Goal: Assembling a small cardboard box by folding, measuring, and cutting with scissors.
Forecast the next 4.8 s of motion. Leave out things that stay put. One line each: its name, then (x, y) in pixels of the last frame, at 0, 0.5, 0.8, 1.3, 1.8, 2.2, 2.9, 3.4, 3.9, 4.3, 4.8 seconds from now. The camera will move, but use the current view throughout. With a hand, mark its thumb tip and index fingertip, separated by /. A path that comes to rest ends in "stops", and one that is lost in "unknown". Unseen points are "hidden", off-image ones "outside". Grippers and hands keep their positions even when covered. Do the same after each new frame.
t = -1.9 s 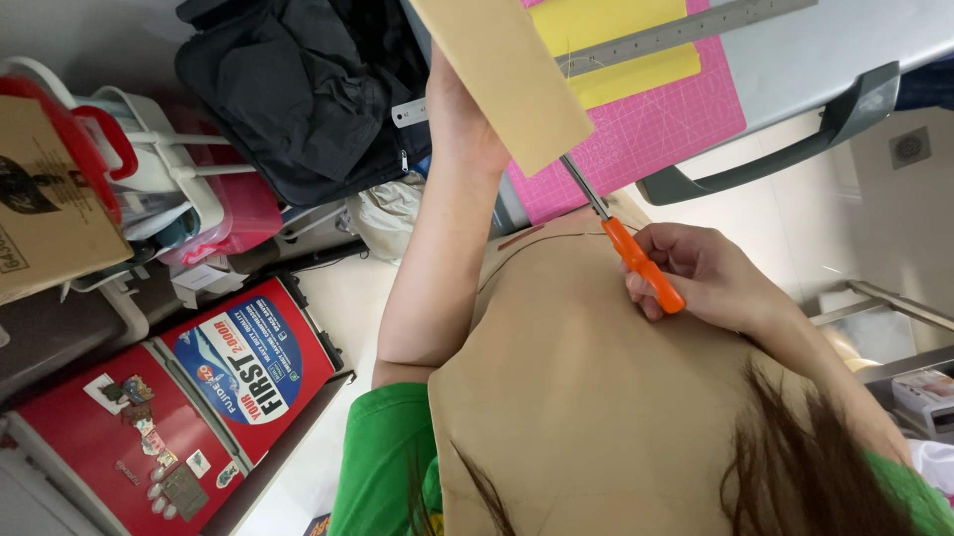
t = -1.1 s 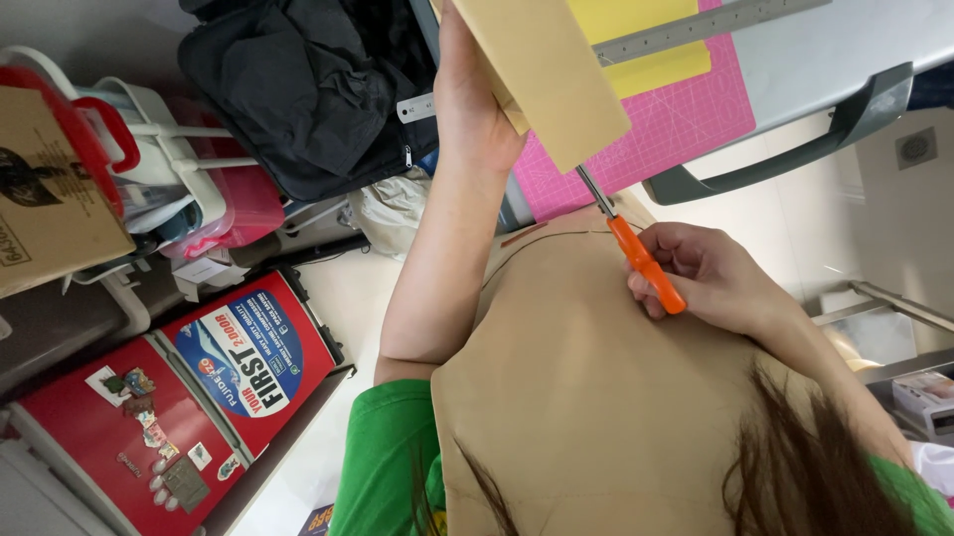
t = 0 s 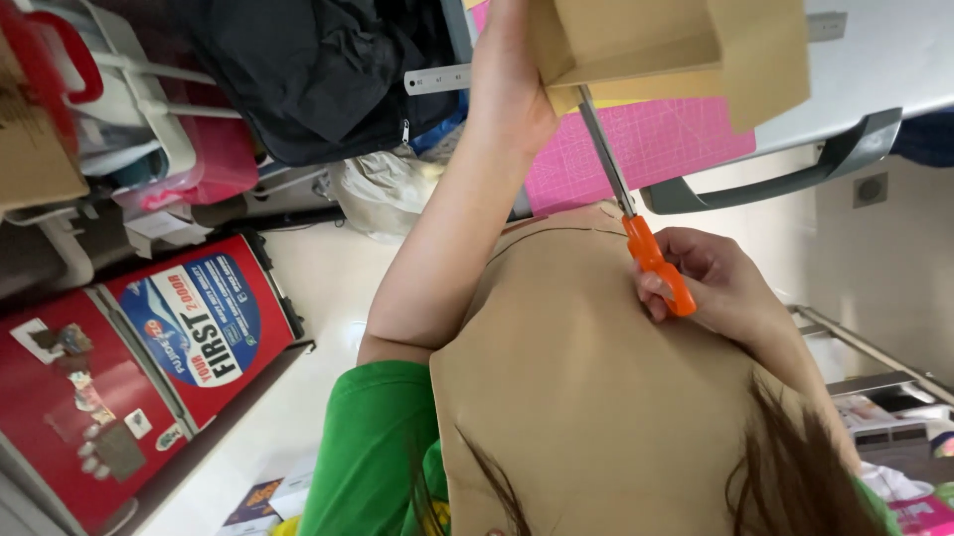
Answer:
shallow brown cardboard box: (663, 37) (668, 32) (670, 32) (667, 32) outside outside outside outside outside outside outside
orange-handled scissors: (634, 220) (634, 216) (635, 216) (631, 216) (629, 217) (691, 208) (778, 152) (759, 178) (772, 158) (779, 155) (796, 137)
left hand: outside outside outside outside outside outside outside outside outside (493, 52)/outside (504, 63)/outside
right hand: (639, 278)/(642, 281) (638, 272)/(644, 276) (637, 269)/(643, 274) (634, 272)/(636, 271) (639, 278)/(639, 274) (698, 270)/(685, 247) (751, 219)/(748, 207) (741, 245)/(735, 225) (734, 226)/(771, 223) (755, 221)/(795, 211) (785, 212)/(818, 196)

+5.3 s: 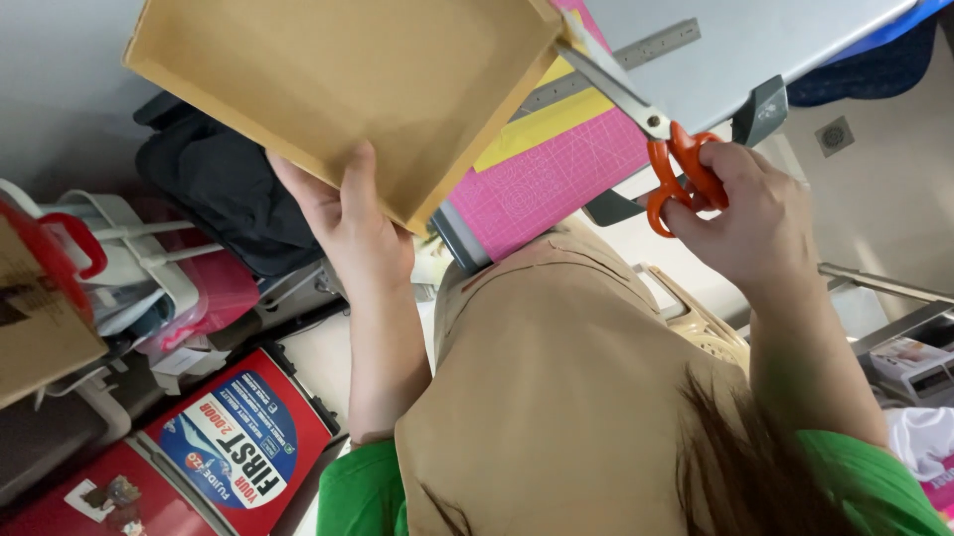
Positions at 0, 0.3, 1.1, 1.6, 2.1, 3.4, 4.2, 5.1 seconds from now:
shallow brown cardboard box: (358, 77) (345, 50) (316, 98) (332, 107) (347, 106) (348, 107) (385, 92) (394, 92)
orange-handled scissors: (662, 131) (662, 190) (545, 283) (523, 292) (505, 299) (514, 289) (521, 282) (530, 280)
left hand: (361, 149)/(287, 112) (322, 111)/(321, 117) (329, 62)/(362, 56) (337, 61)/(356, 11) (340, 59)/outside (344, 65)/(392, 63) (368, 63)/outside (358, 63)/outside
right hand: (674, 196)/(699, 179) (677, 260)/(662, 221) (585, 342)/(556, 318) (565, 348)/(540, 324) (550, 354)/(525, 334) (559, 347)/(535, 327) (555, 343)/(549, 329) (566, 340)/(556, 323)

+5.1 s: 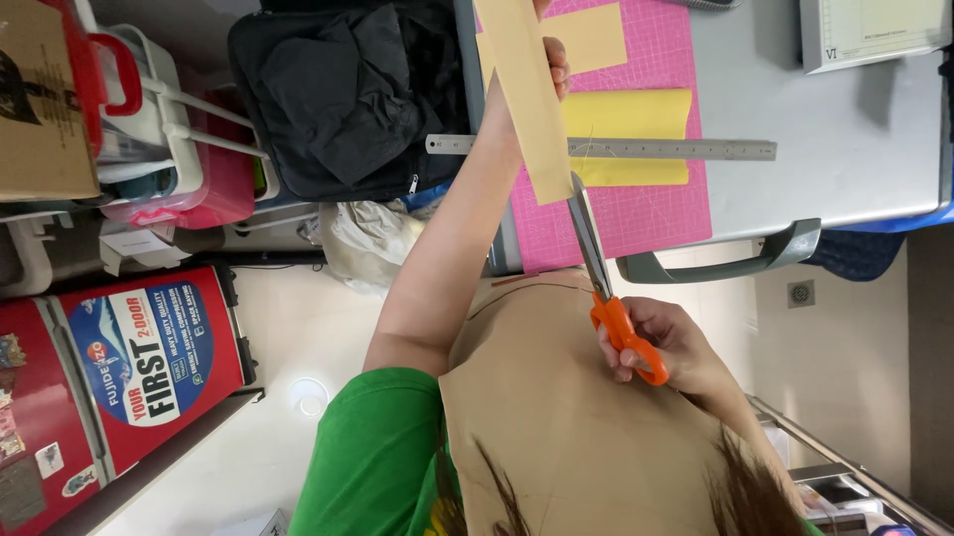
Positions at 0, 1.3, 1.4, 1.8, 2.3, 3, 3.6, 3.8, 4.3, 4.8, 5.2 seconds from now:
shallow brown cardboard box: (525, 82) (502, 84) (500, 82) (493, 77) (464, 54) (555, 84) (599, 188) (602, 195) (577, 247) (571, 233) (572, 233)
orange-handled scissors: (604, 295) (597, 298) (596, 298) (595, 297) (597, 303) (645, 198) (663, 191) stops
left hand: (510, 42)/outside (504, 32)/outside (503, 34)/outside (501, 33)/outside (493, 16)/outside (519, 120)/(524, 106) (518, 197)/(549, 149) (517, 204)/(556, 180) (530, 198)/(516, 212) (604, 263)/(597, 258) (602, 267)/(598, 263)
right hand: (620, 360)/(604, 343) (608, 356)/(597, 345) (606, 356)/(604, 346) (606, 356)/(599, 345) (629, 362)/(604, 335) (655, 224)/(665, 202) (726, 239)/(712, 212) (678, 286)/(651, 266) (648, 273)/(634, 261) stops

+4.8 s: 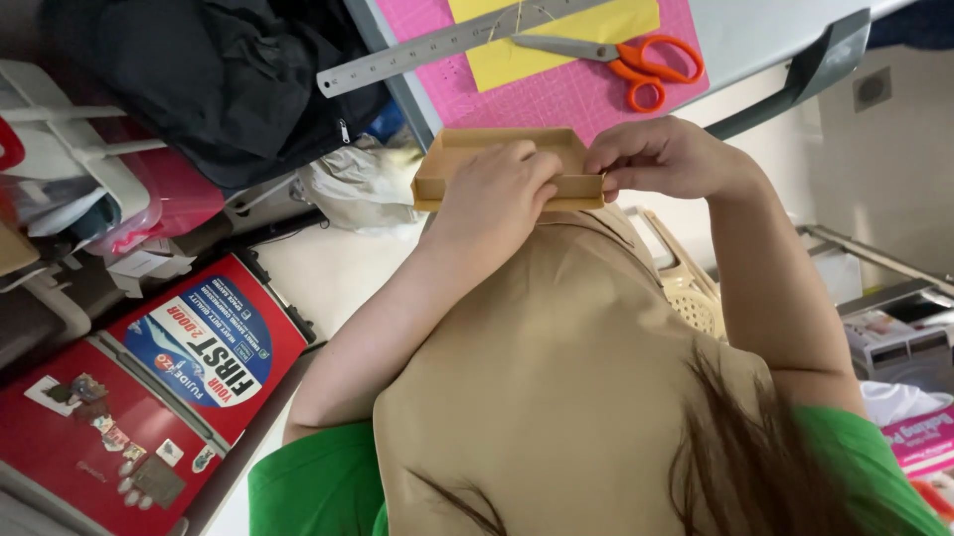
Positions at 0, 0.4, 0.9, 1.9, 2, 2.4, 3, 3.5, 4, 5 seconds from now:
shallow brown cardboard box: (507, 161) (506, 161) (508, 155) (507, 153) (508, 153) (508, 154) (509, 149) (511, 144) (510, 146) (548, 153)
left hand: (553, 188)/(546, 182) (553, 193)/(547, 189) (554, 196)/(548, 193) (550, 185)/(547, 187) (549, 186)/(547, 187) (549, 185)/(549, 186) (552, 175)/(549, 177) (550, 170)/(551, 175) (548, 169)/(547, 180) (526, 153)/(522, 158)
right hand: (607, 185)/(588, 171) (607, 192)/(592, 178) (605, 193)/(594, 181) (601, 185)/(599, 173) (601, 184)/(599, 172) (598, 184)/(599, 174) (599, 176)/(601, 164) (598, 165)/(609, 128) (598, 179)/(591, 145) (590, 168)/(588, 142)

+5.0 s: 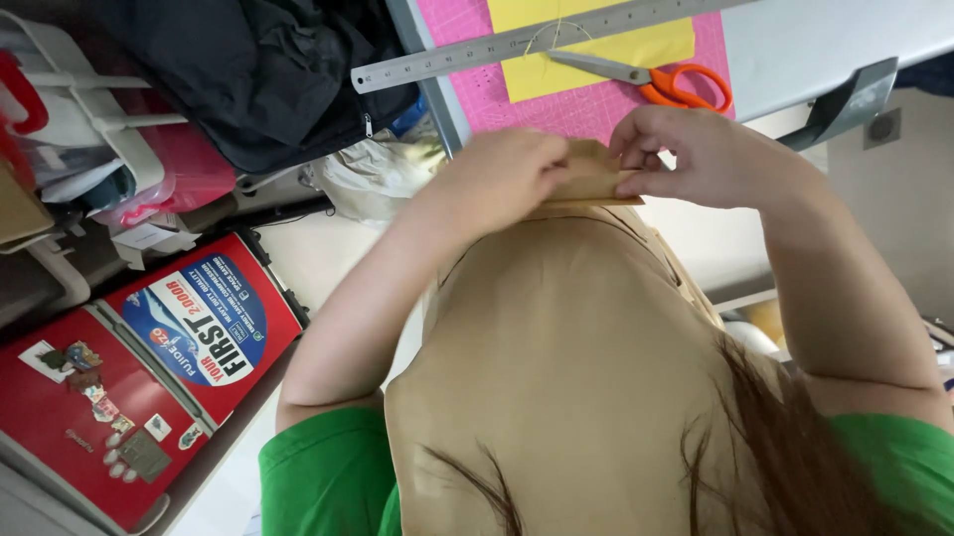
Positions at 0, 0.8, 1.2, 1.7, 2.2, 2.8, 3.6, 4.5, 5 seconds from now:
shallow brown cardboard box: (578, 173) (536, 186) (544, 187) (544, 186) (545, 186) (504, 112) (538, 127) (540, 163) (540, 155)
left hand: (557, 170)/(551, 174) (459, 225)/(461, 189) (463, 225)/(469, 189) (460, 219)/(470, 187) (458, 219)/(472, 189) (459, 318)/(500, 317) (470, 233)/(487, 227) (453, 192)/(478, 171) (454, 183)/(479, 160)
right hand: (618, 191)/(618, 165) (638, 184)/(609, 167) (646, 185)/(613, 178) (640, 191)/(616, 188) (652, 190)/(624, 177) (698, 152)/(701, 165) (672, 177)/(667, 167) (631, 172)/(622, 171) (632, 176)/(620, 165)

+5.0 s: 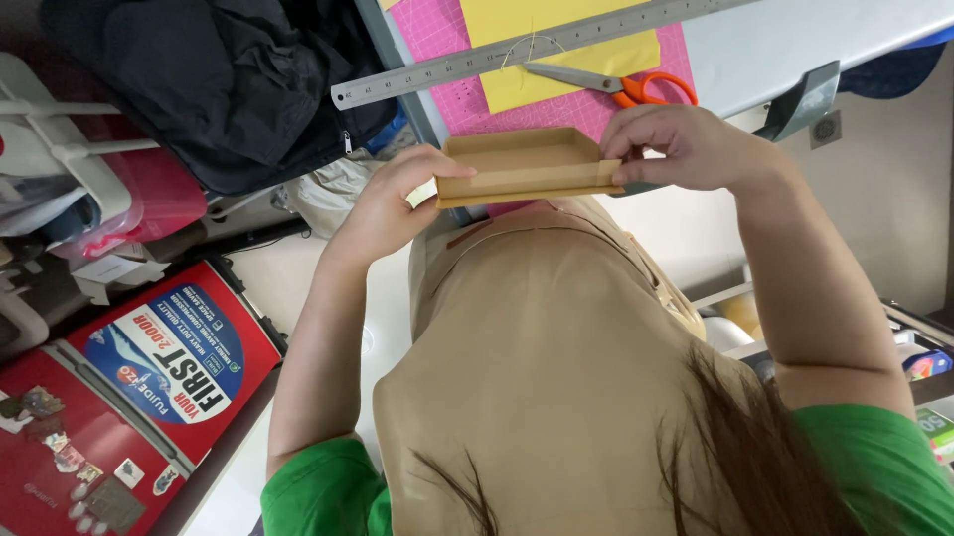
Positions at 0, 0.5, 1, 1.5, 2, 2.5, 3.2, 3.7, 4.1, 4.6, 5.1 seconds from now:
shallow brown cardboard box: (528, 165) (522, 162) (498, 129) (493, 147) (470, 153) (535, 184) (495, 171) (503, 166) (514, 163) (519, 163) (547, 160)
left hand: (445, 196)/(470, 172) (441, 178)/(452, 143) (431, 88)/(447, 44) (426, 99)/(453, 42) (422, 151)/(414, 90) (492, 218)/(461, 201) (492, 220)/(461, 220) (493, 215)/(473, 216) (479, 217)/(475, 215) (481, 215)/(477, 211) (506, 216)/(482, 198)
right hand: (615, 181)/(604, 171) (609, 166)/(603, 173) (578, 156)/(556, 146) (556, 184)/(554, 200) (590, 198)/(581, 210) (621, 159)/(619, 166) (460, 221)/(470, 222) (465, 217)/(474, 219) (476, 210)/(483, 210) (486, 206)/(492, 194) (479, 207)/(490, 206)

